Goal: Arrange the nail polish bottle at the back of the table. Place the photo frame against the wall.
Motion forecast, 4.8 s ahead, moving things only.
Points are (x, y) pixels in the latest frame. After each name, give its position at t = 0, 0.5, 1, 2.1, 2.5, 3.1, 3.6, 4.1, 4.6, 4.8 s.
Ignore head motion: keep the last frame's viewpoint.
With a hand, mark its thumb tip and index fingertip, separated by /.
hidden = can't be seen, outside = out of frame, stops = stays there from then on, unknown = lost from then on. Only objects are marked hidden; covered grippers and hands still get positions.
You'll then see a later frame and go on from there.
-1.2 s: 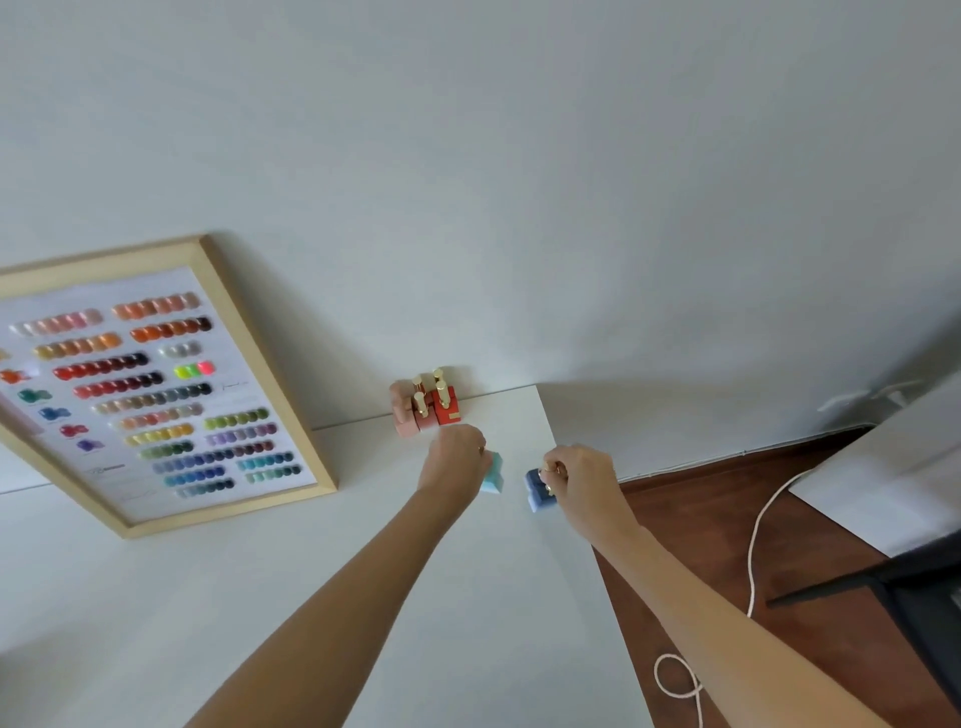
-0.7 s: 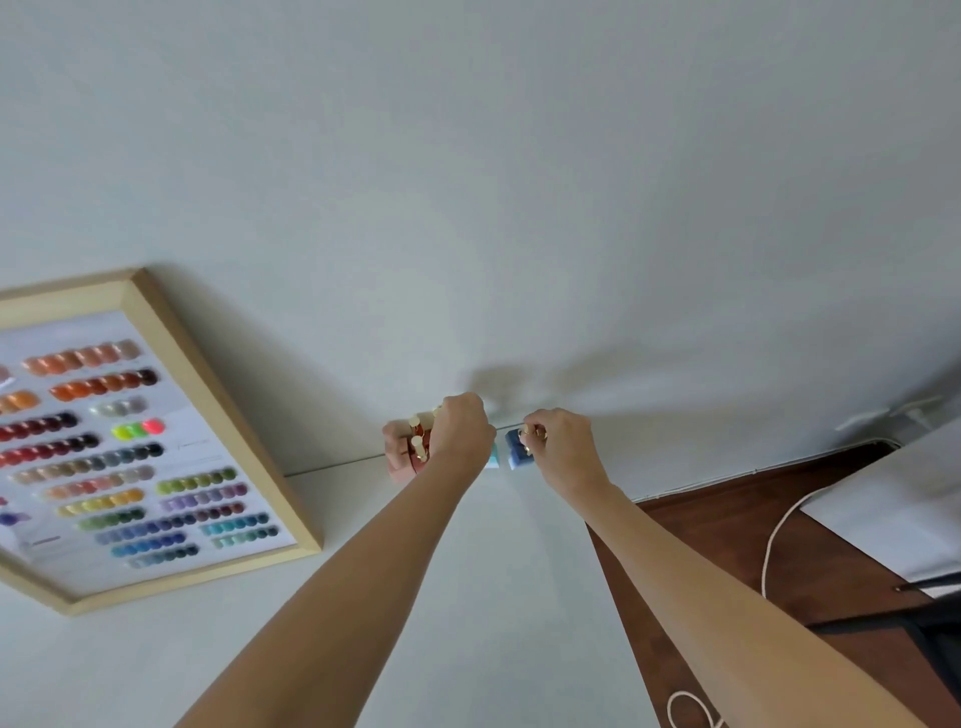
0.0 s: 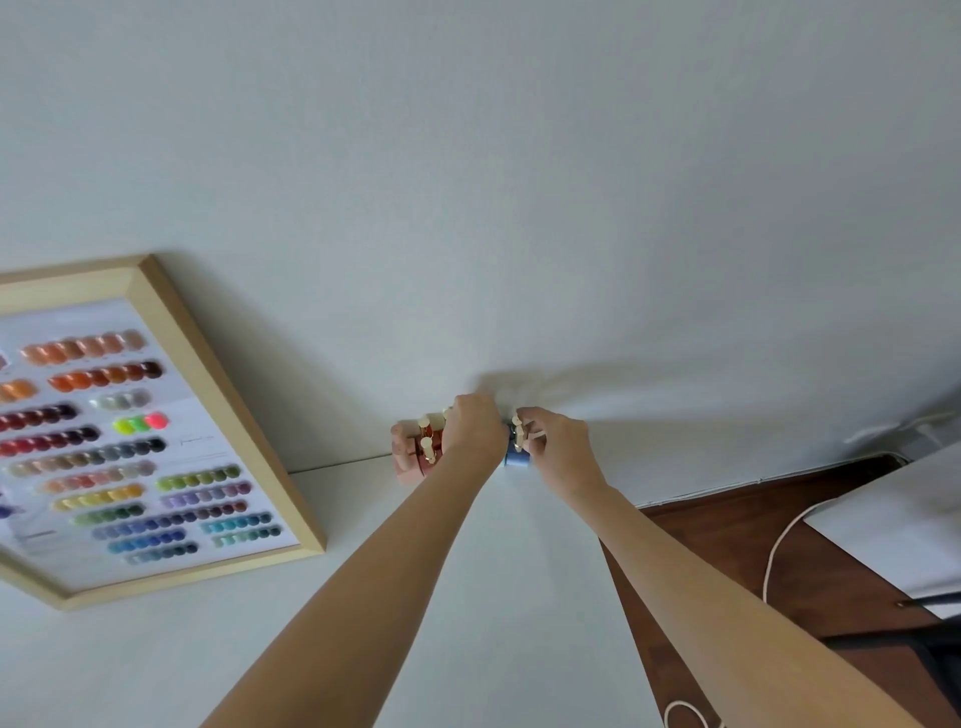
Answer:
left hand: (490, 425)/(488, 424) (434, 496)/(376, 456) (443, 467)/(421, 466) (429, 528)/(392, 501) (279, 653)/(251, 612) outside outside outside outside outside
right hand: (540, 442)/(517, 419) (513, 465)/(526, 439) (489, 460)/(499, 434) (537, 495)/(545, 470) (399, 590)/(402, 559) outside outside outside outside outside

